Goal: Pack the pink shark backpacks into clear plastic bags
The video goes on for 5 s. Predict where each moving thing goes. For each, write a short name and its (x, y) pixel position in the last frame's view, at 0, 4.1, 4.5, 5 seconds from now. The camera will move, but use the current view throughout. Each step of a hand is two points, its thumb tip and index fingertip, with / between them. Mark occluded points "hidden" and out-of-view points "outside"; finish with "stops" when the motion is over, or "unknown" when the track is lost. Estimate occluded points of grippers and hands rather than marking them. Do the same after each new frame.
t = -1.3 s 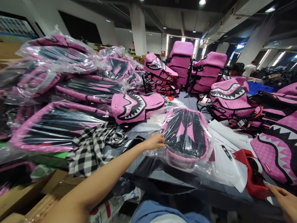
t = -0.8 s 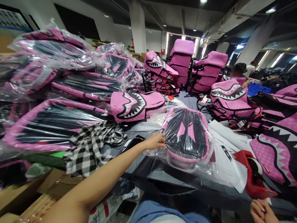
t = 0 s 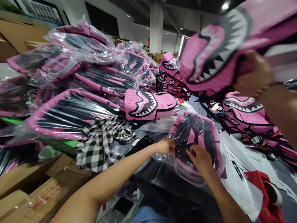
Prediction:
pink shark backpack: hidden (189, 162) (185, 156) (185, 148)
left hand: (174, 153)/(170, 153) (158, 162)/(156, 150) (167, 121)/(164, 122) (160, 114)/(160, 117)

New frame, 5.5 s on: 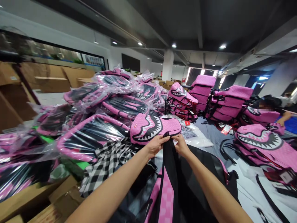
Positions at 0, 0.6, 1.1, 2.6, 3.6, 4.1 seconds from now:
pink shark backpack: (190, 186) (195, 199) (198, 193) (193, 195) (194, 216) (194, 206)
right hand: (173, 143)/(170, 137) outside/(183, 211) (230, 164)/(231, 171) (201, 160)/(204, 151) (206, 181)/(206, 174) (202, 164)/(205, 162)

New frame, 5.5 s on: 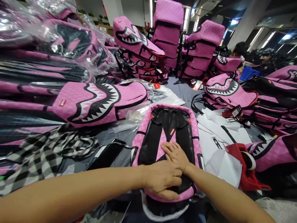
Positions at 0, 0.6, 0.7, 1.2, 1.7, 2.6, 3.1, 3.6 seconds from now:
pink shark backpack: (168, 149) (168, 152) (170, 152) (172, 157) (172, 146) (162, 135) (164, 135) (166, 137)
left hand: (179, 187)/(174, 181) (173, 156)/(176, 144) (173, 156)/(176, 143) (173, 181)/(177, 158) (181, 139)/(178, 125) (177, 139)/(175, 123) stops
right hand: (165, 155)/(160, 148) (163, 201)/(159, 196) (162, 204)/(158, 197) (156, 196)/(154, 187) (178, 132)/(177, 124) (156, 107)/(156, 108) (154, 111)/(156, 110) unknown

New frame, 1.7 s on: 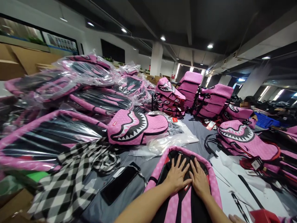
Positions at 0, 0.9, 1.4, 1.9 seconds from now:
pink shark backpack: (183, 189) (175, 172) (178, 172) (179, 175)
right hand: (191, 172)/(189, 162) (171, 139)/(172, 141) (168, 143)/(170, 143) unknown

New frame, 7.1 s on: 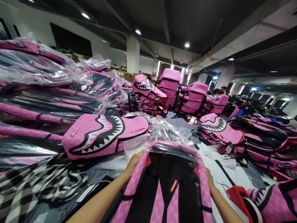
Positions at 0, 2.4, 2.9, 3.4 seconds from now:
pink shark backpack: (167, 189) (167, 165) (166, 168) (166, 168)
clear plastic bag: (168, 138) (166, 192) (165, 193) (161, 193)
left hand: (149, 157)/(151, 151) (134, 188)/(132, 174) outside unknown
right hand: (195, 167)/(194, 168) (201, 195)/(192, 187) outside outside/(200, 217)

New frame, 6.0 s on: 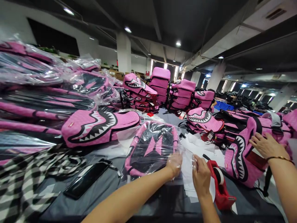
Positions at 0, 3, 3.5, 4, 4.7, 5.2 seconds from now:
pink shark backpack: (153, 147) (152, 157) stops
clear plastic bag: (155, 151) (157, 178) (155, 176) (155, 174) (155, 168) (156, 168)
left hand: (186, 161)/(186, 156) (96, 196)/(94, 204) (99, 185)/(94, 198) (82, 222)/(99, 213) (112, 170)/(108, 185) (144, 212)/(141, 198)

